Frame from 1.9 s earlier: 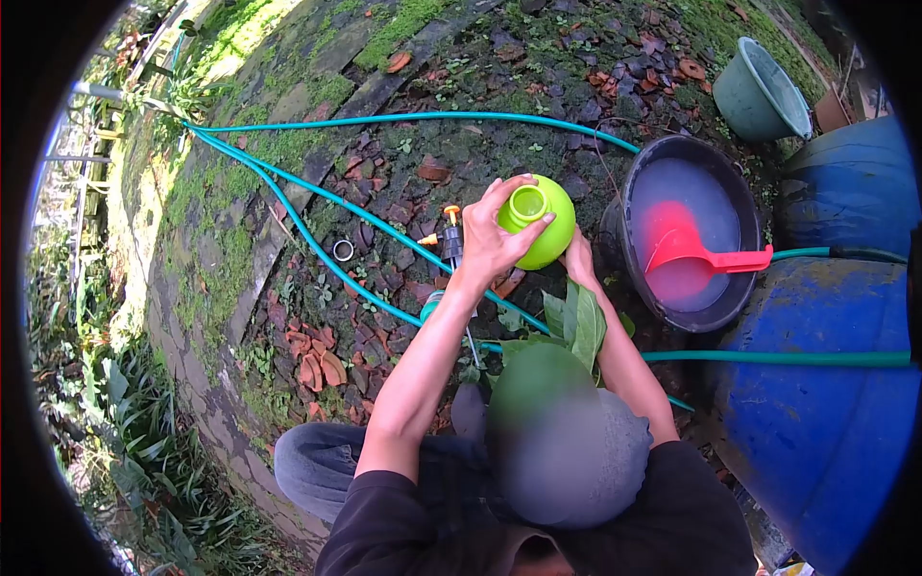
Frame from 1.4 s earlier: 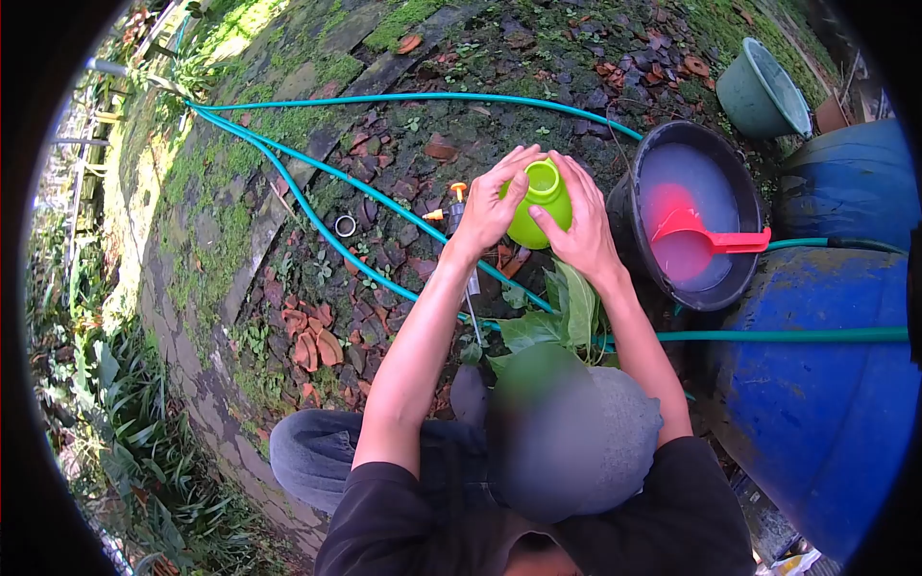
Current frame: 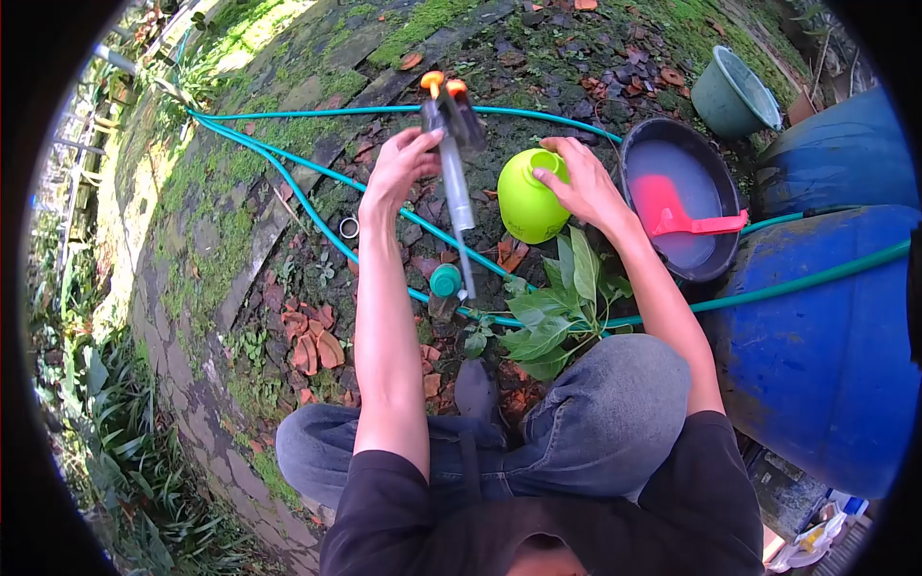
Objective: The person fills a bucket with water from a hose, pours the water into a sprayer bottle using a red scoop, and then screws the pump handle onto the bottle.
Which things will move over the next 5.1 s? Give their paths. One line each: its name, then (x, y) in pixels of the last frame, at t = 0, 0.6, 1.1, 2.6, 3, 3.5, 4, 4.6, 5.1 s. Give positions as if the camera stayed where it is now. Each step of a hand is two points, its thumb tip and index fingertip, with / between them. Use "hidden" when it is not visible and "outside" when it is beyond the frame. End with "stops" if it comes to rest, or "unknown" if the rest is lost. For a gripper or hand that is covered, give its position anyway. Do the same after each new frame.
black and orange sprayer pump head: (449, 122) (586, 36) (576, 62) (541, 151) (540, 156) stops
left hand: (439, 132)/(441, 133) (595, 68)/(547, 13) (575, 105)/(545, 45) (563, 203)/(514, 154) (555, 197)/(512, 157) (565, 221)/(507, 165) stops
right hand: (539, 172)/(548, 142) (650, 58)/(595, 35) (587, 118)/(584, 57) (550, 172)/(546, 136) (545, 172)/(564, 148) (556, 168)/(569, 138) (546, 164)/(538, 126) (559, 126)/(569, 119) (563, 124)/(574, 113)

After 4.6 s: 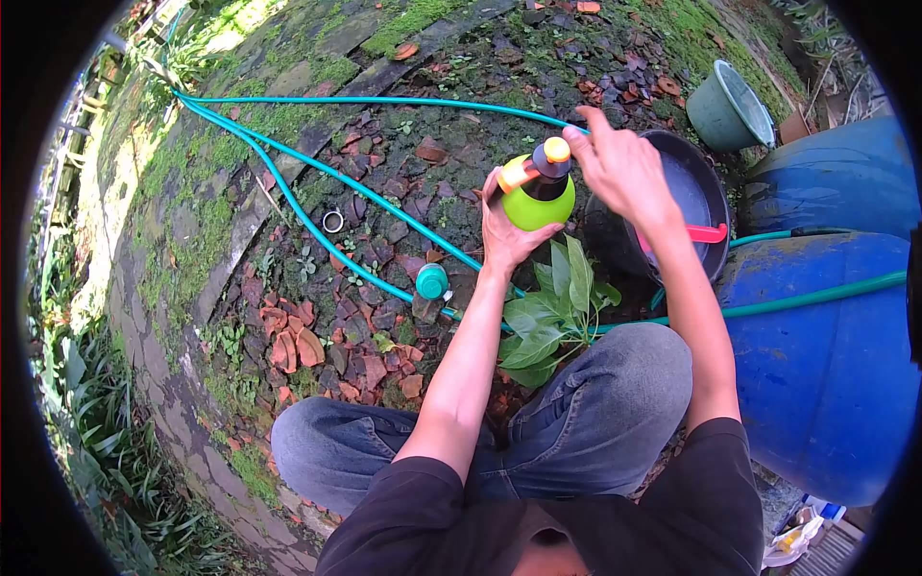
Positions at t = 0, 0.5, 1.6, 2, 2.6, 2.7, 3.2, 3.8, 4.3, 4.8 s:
left hand: (560, 227)/(502, 169) (559, 228)/(500, 170) (558, 227)/(498, 171) (557, 227)/(499, 172) (568, 228)/(513, 173) (565, 226)/(507, 175) (562, 221)/(505, 173) (558, 228)/(522, 156) stops
right hand: (566, 135)/(575, 127) (572, 133)/(582, 122) (581, 145)/(577, 125) (582, 149)/(573, 122) (548, 189)/(582, 163) (543, 184)/(579, 166) (533, 184)/(566, 162) (584, 201)/(538, 139) (575, 197)/(548, 139) (566, 197)/(553, 134)

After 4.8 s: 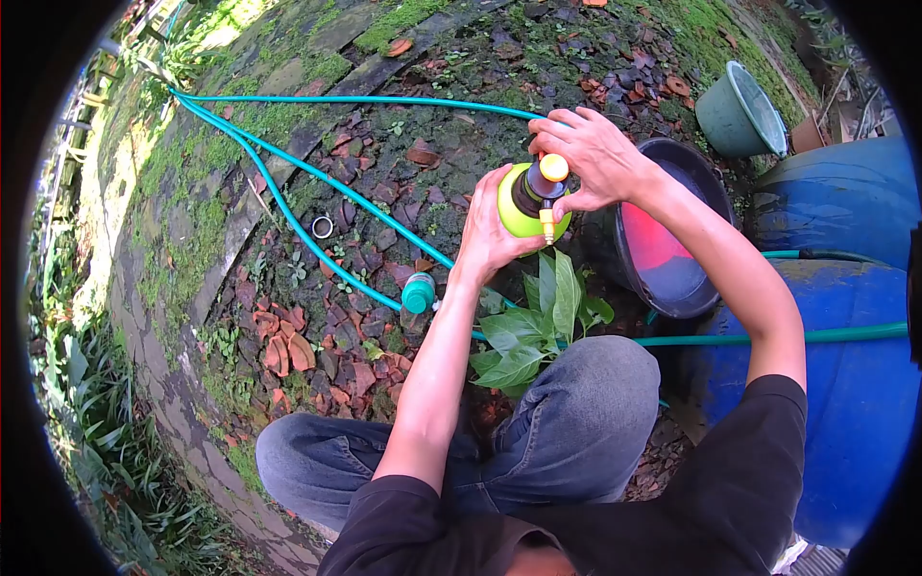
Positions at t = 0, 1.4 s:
right hand: (553, 218)/(542, 148) (539, 200)/(545, 133)

